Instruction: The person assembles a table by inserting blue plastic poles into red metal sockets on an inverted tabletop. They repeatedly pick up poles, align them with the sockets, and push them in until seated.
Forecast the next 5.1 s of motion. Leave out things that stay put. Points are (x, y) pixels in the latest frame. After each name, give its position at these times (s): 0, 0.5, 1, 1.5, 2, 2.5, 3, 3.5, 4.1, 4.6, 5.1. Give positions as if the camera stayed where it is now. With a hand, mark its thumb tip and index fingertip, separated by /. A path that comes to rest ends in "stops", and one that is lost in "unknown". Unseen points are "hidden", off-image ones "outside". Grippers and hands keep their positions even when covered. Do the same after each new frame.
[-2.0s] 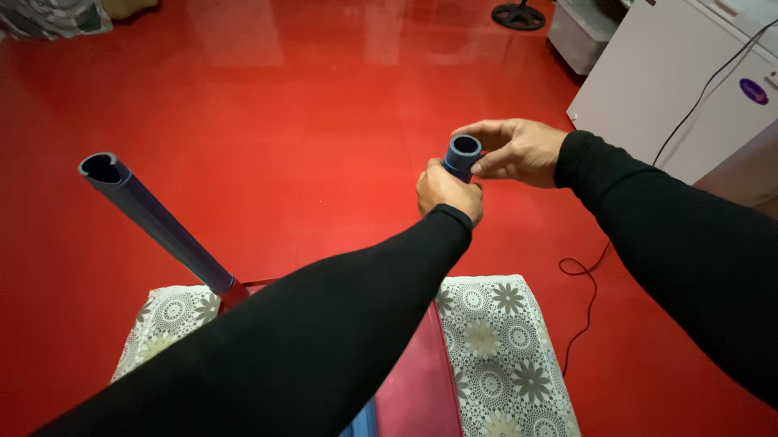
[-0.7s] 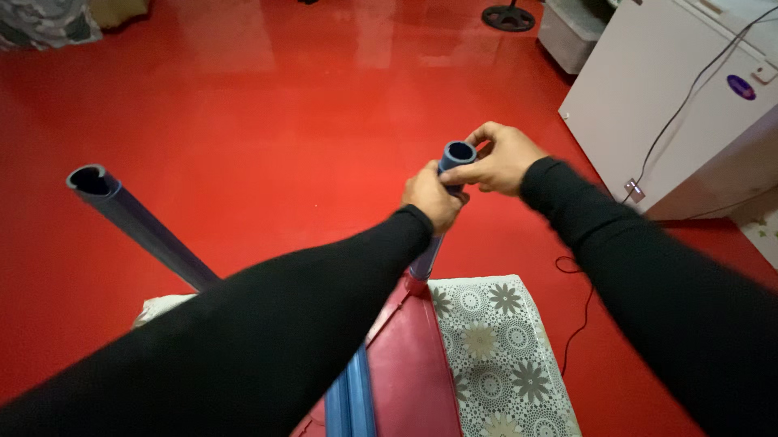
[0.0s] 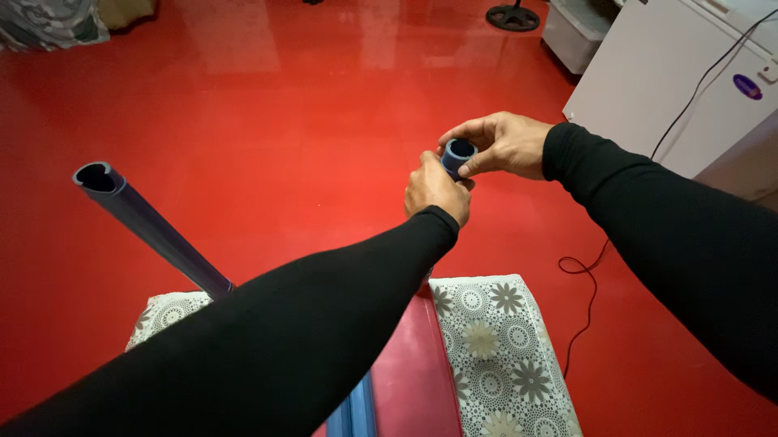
left hand: (468, 182)/(436, 165) (448, 191)/(454, 172) (466, 194)/(446, 168) (473, 187)/(437, 174) (464, 184)/(446, 174) (459, 191)/(457, 169) (478, 184)/(424, 166) (463, 178)/(447, 164) (449, 186)/(462, 171) (480, 184)/(411, 161) (470, 178)/(442, 171)
right hand: (462, 170)/(441, 146) (443, 169)/(475, 154) (441, 167)/(475, 154) (466, 169)/(445, 147) (455, 168)/(452, 152) (436, 167)/(471, 158) (461, 163)/(442, 133) (459, 167)/(442, 139) (450, 158)/(470, 155) (472, 160)/(450, 132) (470, 166)/(447, 144)

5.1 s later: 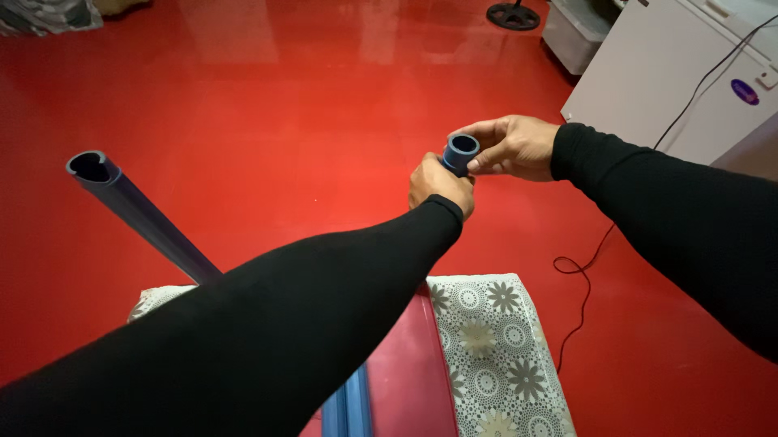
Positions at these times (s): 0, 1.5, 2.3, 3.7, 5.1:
left hand: (471, 177)/(443, 169) (476, 175)/(449, 161) (451, 193)/(456, 157) (464, 177)/(446, 160) (468, 183)/(442, 172)
right hand: (471, 165)/(449, 142) (473, 171)/(449, 145) (446, 163)/(471, 156) (460, 178)/(458, 155) (464, 176)/(448, 157)

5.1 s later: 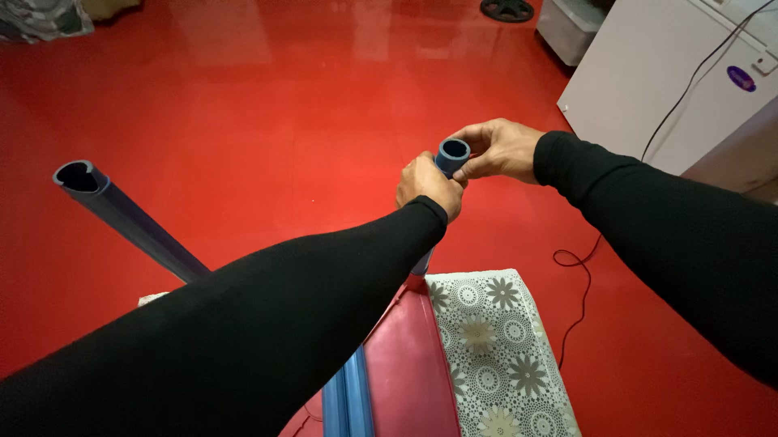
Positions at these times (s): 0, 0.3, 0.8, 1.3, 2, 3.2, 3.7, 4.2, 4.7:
left hand: (463, 182)/(437, 171) (464, 183)/(437, 170) (456, 179)/(444, 165) (449, 183)/(451, 154) (475, 174)/(440, 158) (451, 186)/(448, 164) (443, 215)/(425, 148) (410, 330)/(383, 249) (369, 359)/(333, 286)
right hand: (459, 175)/(443, 156) (455, 179)/(442, 153) (445, 178)/(455, 154) (439, 170)/(466, 159) (462, 167)/(445, 134) (440, 161)/(469, 161) (429, 195)/(483, 128) (412, 318)/(463, 246) (378, 357)/(421, 280)

